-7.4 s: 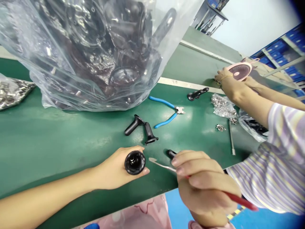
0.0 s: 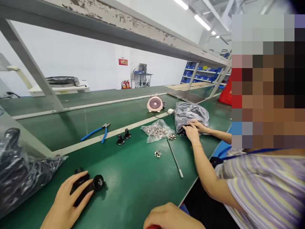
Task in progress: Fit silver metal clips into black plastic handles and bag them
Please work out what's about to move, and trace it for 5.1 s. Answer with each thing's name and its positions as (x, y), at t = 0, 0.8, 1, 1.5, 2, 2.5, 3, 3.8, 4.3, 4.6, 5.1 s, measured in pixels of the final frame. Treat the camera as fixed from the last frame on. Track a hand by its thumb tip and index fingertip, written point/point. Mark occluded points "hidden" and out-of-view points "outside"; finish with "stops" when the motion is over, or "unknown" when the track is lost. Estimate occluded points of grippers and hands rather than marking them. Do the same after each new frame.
red-handled tweezers: (153, 226) (112, 162) (132, 173) (160, 151) (144, 147) (111, 189) (110, 207) (116, 190) (95, 198) (94, 199) (98, 194)
black plastic handle: (91, 187) (87, 195) (88, 193) (90, 193) (92, 194) (89, 200) (89, 211) (92, 203) (89, 212) (91, 210) (93, 206)
black plastic handle: (76, 186) (71, 200) (70, 199) (71, 204) stops
silver metal clip: hidden hidden hidden (154, 154) (136, 151) (100, 196) (99, 207) (101, 189) (82, 208) (84, 207) (86, 206)
left hand: (88, 192)/(92, 182) (83, 198)/(89, 187) (85, 195)/(90, 185) unknown
right hand: outside (104, 166)/(101, 158) (131, 172)/(128, 167) (157, 151)/(156, 150) (135, 149)/(136, 149) (103, 193)/(95, 192) (101, 207)/(99, 199) (106, 194)/(104, 185) (84, 216)/(82, 203) (86, 213)/(85, 203) (88, 207)/(85, 203)

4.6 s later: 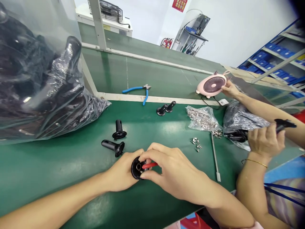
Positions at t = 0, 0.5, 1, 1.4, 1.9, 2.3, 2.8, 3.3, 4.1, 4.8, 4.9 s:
red-handled tweezers: (150, 165) (153, 161) (151, 173) (148, 173) (148, 169) (150, 166) (178, 167) (165, 161) (162, 174) (160, 180) (160, 180)
black plastic handle: (139, 168) (140, 165) (139, 174) (138, 174) (139, 172) (140, 170) (141, 168) (140, 170) (139, 172) stops
left hand: (144, 171)/(143, 169) (145, 169)/(143, 168) (139, 179)/(143, 181) (141, 175)/(142, 179) (143, 171)/(144, 175) (143, 169)/(146, 174) (147, 165)/(148, 173) (145, 169)/(149, 170) (147, 189)/(148, 173) (144, 188)/(145, 178) (144, 188)/(145, 178)
right hand: (143, 175)/(141, 165) (142, 168)/(139, 163) (143, 174)/(138, 171) (141, 176)/(138, 170) (142, 174)/(140, 171) (143, 172)/(140, 168) (181, 170)/(165, 171) (163, 161)/(157, 165) (157, 176)/(151, 178) (153, 183)/(148, 181) (153, 184)/(147, 182)

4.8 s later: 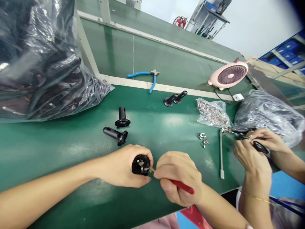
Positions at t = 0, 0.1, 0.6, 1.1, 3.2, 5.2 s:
red-handled tweezers: (171, 180) (170, 180) (168, 175) (157, 161) (176, 133) (199, 154)
black plastic handle: (122, 118) (122, 118) (122, 118) (122, 118) (122, 118) (141, 151)
silver metal clip: (142, 165) (141, 165) (140, 162) (139, 159) hidden hidden
left hand: (147, 182)/(149, 171) (147, 181)/(149, 171) (142, 177)/(146, 169) (142, 173)/(144, 169) unknown
right hand: (163, 183)/(154, 178) (162, 185)/(154, 179) (160, 178)/(152, 174) (148, 157)/(146, 164) (179, 119)/(172, 130) (189, 153)/(187, 143)

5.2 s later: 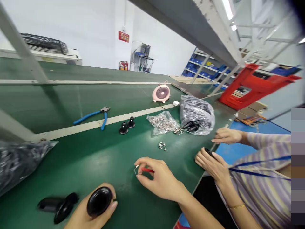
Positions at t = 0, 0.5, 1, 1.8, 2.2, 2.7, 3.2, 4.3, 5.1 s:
red-handled tweezers: (148, 170) (122, 186) (121, 196) (117, 206) (115, 205) (114, 201) (118, 194) (124, 188) (122, 199)
black plastic handle: (100, 202) (78, 204) (91, 211) (95, 208) (94, 209) (94, 208) (98, 207) (97, 205) (101, 212)
silver metal clip: (136, 170) (107, 199) (100, 207) (103, 209) (103, 208) (104, 213) (106, 207) (109, 207) (110, 210)
left hand: (117, 196)/(112, 202) (109, 193)/(106, 203) (111, 211)/(110, 210) (112, 206)/(113, 211) (106, 221)/(116, 204) (106, 205)/(113, 207) (111, 199)/(120, 197) (110, 202)/(112, 206) (113, 226)/(117, 206)
right hand: (140, 174)/(136, 166) (109, 210)/(101, 196) (109, 213)/(98, 199) (112, 215)/(102, 207) (111, 215)/(99, 204) (107, 218)/(98, 203) (110, 216)/(102, 195) (119, 191)/(117, 195) (113, 205)/(111, 208)

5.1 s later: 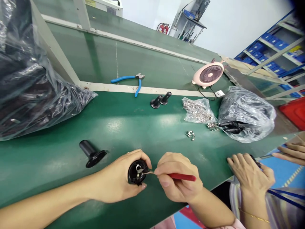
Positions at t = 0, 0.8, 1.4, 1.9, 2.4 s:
red-handled tweezers: (169, 175) (159, 180) (149, 174) (141, 172) (144, 158)
black plastic handle: (138, 172) (133, 171) (134, 171) (132, 169) (134, 167)
silver metal clip: (140, 171) (134, 170) (133, 167) hidden hidden
left hand: (142, 185)/(147, 171) (146, 179)/(140, 174) (142, 177)/(141, 176) (140, 176)/(143, 173) (137, 174)/(142, 171)
right hand: (160, 176)/(154, 177) (147, 183)/(146, 182) (136, 170)/(141, 177) (131, 167)/(138, 173) (136, 158)/(137, 165)

